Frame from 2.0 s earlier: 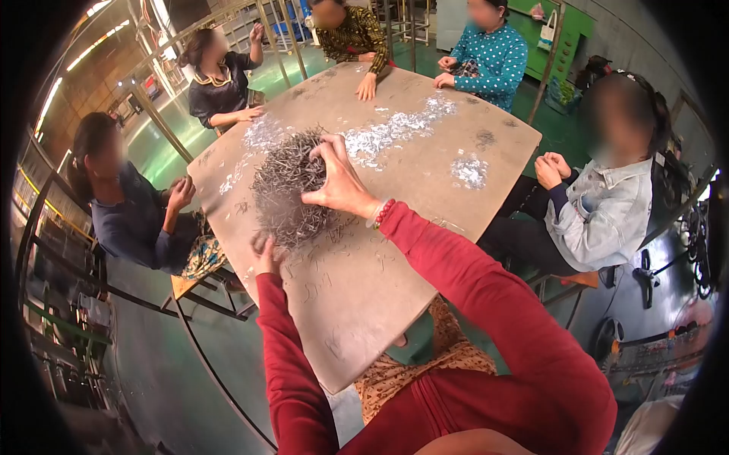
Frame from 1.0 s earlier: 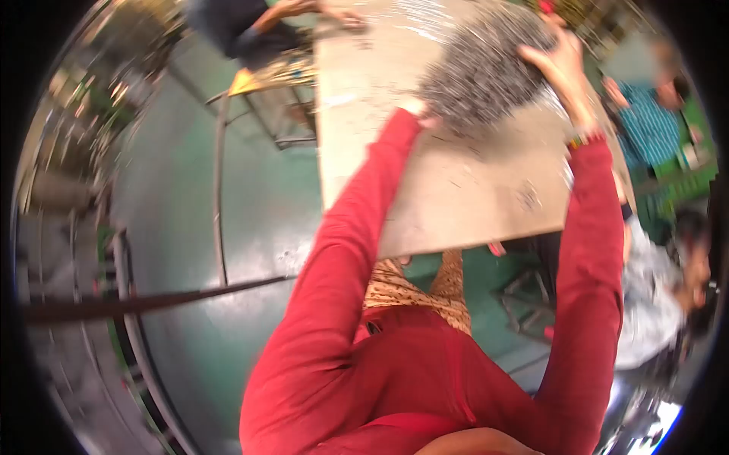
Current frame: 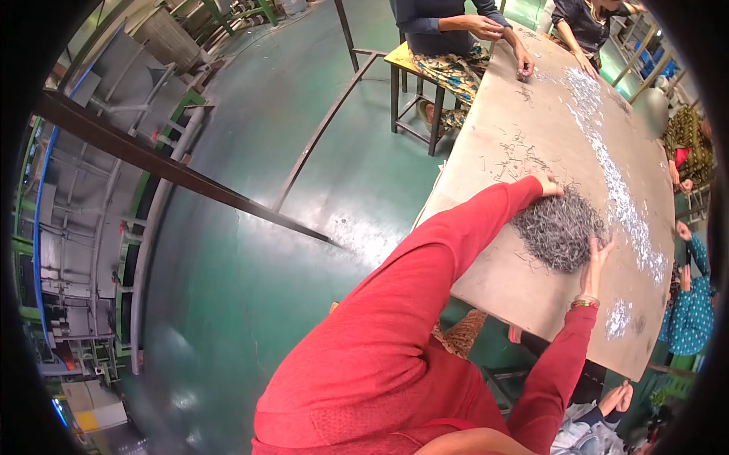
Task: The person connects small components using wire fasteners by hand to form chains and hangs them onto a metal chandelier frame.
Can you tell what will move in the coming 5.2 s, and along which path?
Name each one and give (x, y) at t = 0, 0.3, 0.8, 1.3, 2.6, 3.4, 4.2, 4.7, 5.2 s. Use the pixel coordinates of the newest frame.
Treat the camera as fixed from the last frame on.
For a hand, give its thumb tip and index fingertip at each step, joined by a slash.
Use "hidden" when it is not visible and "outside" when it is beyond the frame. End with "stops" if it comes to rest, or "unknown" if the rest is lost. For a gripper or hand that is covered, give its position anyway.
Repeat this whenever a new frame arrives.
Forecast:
tangled ball of dark wire hooks: (560, 229) (554, 231) (542, 225) (567, 203) (599, 202) (581, 178) (582, 193) (575, 164) (566, 135)
left hand: (559, 196)/(550, 184) (544, 194)/(538, 181) (536, 203)/(531, 187) (537, 207)/(535, 192) (562, 177)/(565, 184) (533, 195)/(537, 187) (548, 188)/(551, 167) unknown
right hand: (592, 234)/(610, 232) (587, 223)/(590, 224) (581, 237)/(598, 218) (601, 222)/(623, 210) (648, 213)/(670, 201) (636, 201)/(659, 192) (625, 200)/(647, 186) unknown

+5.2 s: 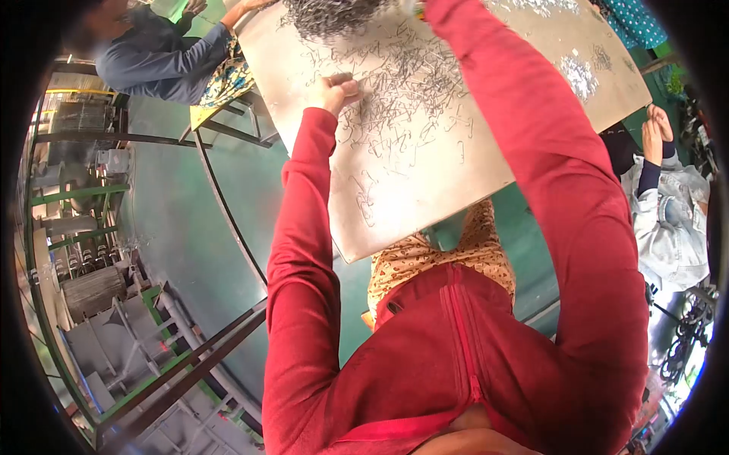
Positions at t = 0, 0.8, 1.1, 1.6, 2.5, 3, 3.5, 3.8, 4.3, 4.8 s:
tangled ball of dark wire hooks: (333, 9) (342, 22) stops
handful of small silver components: hidden hidden hidden hidden hidden hidden outside (484, 29) (489, 102) (487, 104)
left hand: (359, 86)/(357, 82) (426, 117)/(424, 113) (402, 84)/(410, 79) (499, 52)/(506, 54) (453, 143)/(455, 132) (453, 22)/(450, 22) outside (475, 17)/(478, 13) (491, 72)/(489, 74) (478, 117)/(473, 117)
right hand: (326, 12)/outside (576, 49)/(573, 28) (568, 103)/(561, 78) (535, 103)/(527, 82) (540, 119)/(537, 97) (515, 62)/(529, 35) (484, 9)/outside (496, 36)/(487, 21) (512, 106)/(506, 85) (500, 130)/(500, 125)

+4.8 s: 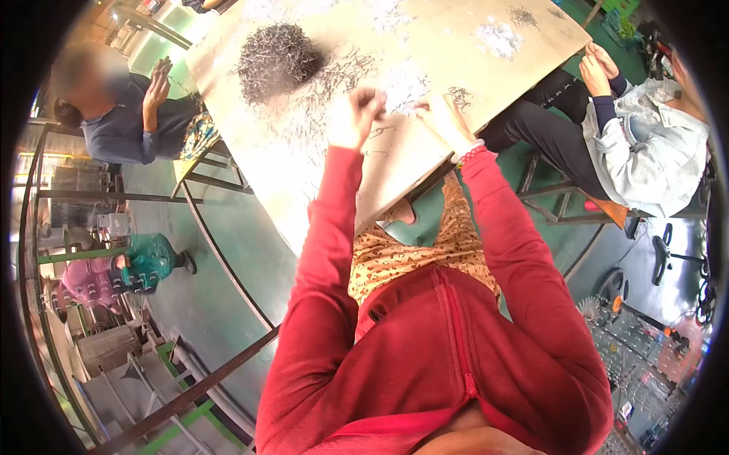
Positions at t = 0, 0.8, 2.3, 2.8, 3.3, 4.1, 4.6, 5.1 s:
chain of wire hooks and silver components: hidden (418, 145) (426, 153) (428, 161) (435, 158) (449, 158) (429, 155) (419, 162)
left hand: (385, 99)/(383, 102) (412, 143)/(414, 141) (417, 162)/(417, 158) (420, 168)/(419, 163) (381, 125)/(379, 119) (446, 158)/(441, 151) (426, 154)/(425, 153) (414, 164)/(412, 161)
right hand: (423, 109)/(424, 105) (427, 147)/(423, 139) (434, 146)/(429, 138) (435, 154)/(435, 138) (444, 151)/(442, 141) (457, 159)/(454, 152) (432, 131)/(430, 122) (410, 116)/(403, 106)

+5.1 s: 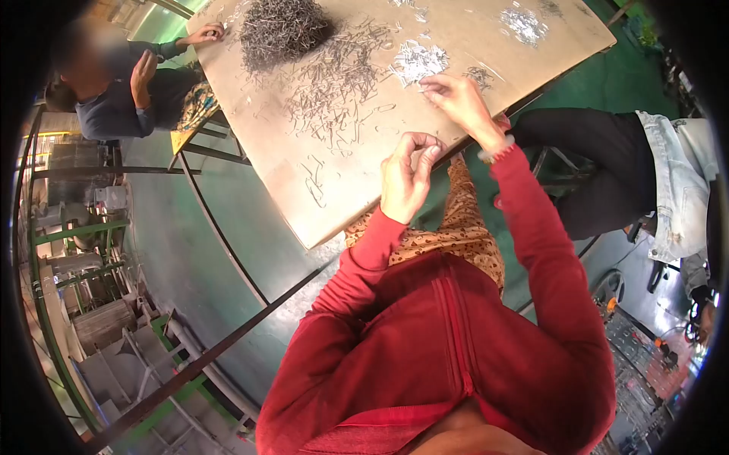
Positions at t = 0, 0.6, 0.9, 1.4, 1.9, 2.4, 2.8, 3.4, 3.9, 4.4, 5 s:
chain of wire hooks and silver components: (440, 148) (456, 144) (465, 149) (491, 167) (478, 168) (478, 167) (485, 152) (470, 145) (460, 154) (469, 150) (466, 150)
left hand: (434, 149)/(432, 146) (445, 157)/(439, 145) (387, 114)/(381, 110) (449, 93)/(447, 83) (384, 106)/(380, 102) (464, 143)/(464, 139) (481, 157)/(476, 149) (464, 150)/(461, 146) (452, 156)/(449, 152) (461, 160)/(457, 154) (454, 162)/(451, 156)
right hand: (430, 95)/(423, 83) (465, 138)/(466, 121) (477, 146)/(475, 136) (502, 165)/(503, 154) (488, 166)/(488, 156) (492, 163)/(492, 150) (491, 161)/(491, 150) (464, 82)/(462, 73) (452, 82)/(449, 79) (477, 138)/(473, 123) (478, 147)/(474, 131)

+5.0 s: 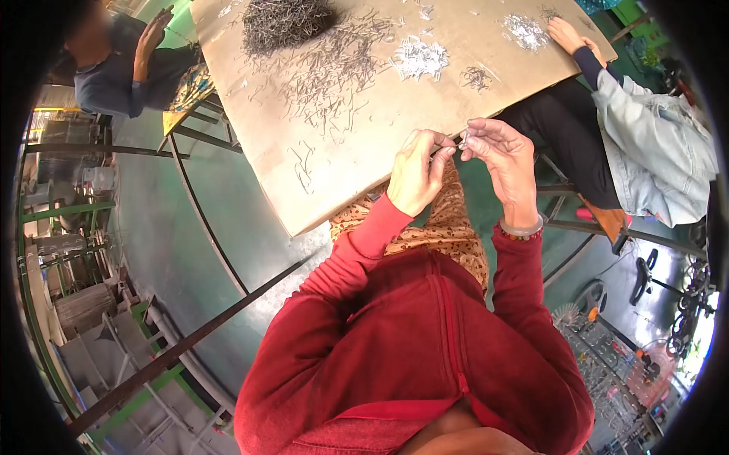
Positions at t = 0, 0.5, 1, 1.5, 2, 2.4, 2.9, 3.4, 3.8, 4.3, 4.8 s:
chain of wire hooks and silver components: (461, 142) (457, 149) (460, 158) (469, 147) (447, 142) (448, 145) (463, 156) (456, 150) (454, 159) (472, 167) (464, 166)
left hand: (448, 154)/(446, 147) (386, 120)/(386, 112) (435, 130)/(433, 126) (465, 142)/(465, 136) (440, 143)/(441, 140) (442, 145)/(439, 140) (458, 157)/(456, 149) (447, 163)/(443, 150) (355, 112)/(352, 110) (346, 75)/(344, 71) (453, 146)/(449, 141)
right hand: (473, 140)/(470, 124) (474, 137)/(472, 126) (480, 146)/(477, 136) (476, 153)/(475, 141) (439, 81)/(442, 69) (446, 92)/(443, 83) (481, 143)/(478, 129) (468, 147)/(468, 130) (474, 149)/(472, 140) (489, 155)/(486, 146) (481, 157)/(479, 148)

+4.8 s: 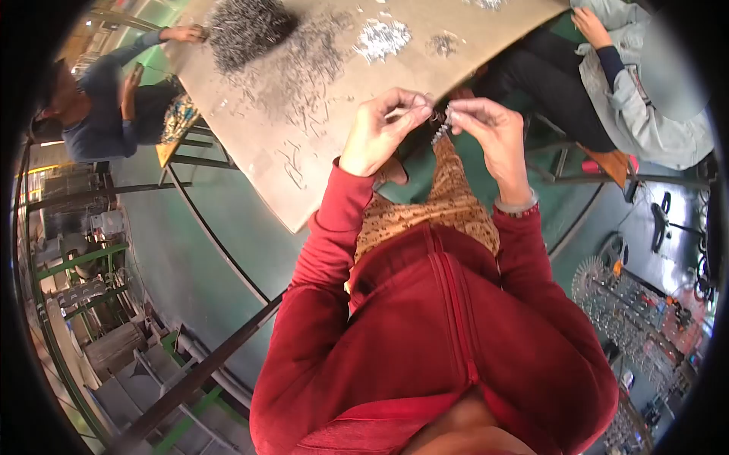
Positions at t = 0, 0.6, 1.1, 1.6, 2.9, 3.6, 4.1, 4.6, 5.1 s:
chain of wire hooks and silver components: (441, 129) (439, 112) (428, 107) (430, 119) (451, 148) (467, 115) (456, 130) (473, 142) (473, 141)
left hand: (423, 110)/(420, 107) (430, 108)/(429, 102) (411, 112)/(411, 109) (414, 122)/(412, 117) (429, 115)/(423, 114) (457, 97)/(449, 96) (437, 112)/(433, 99) (337, 78)/(327, 75) (310, 44)/(309, 40)
right hand: (456, 116)/(453, 108) (449, 114)/(446, 102) (397, 42)/(391, 37) (402, 49)/(400, 48) (424, 65)/(420, 59) (476, 98)/(470, 79) (472, 102)/(468, 87) (466, 101)/(459, 92) (463, 100)/(456, 91)

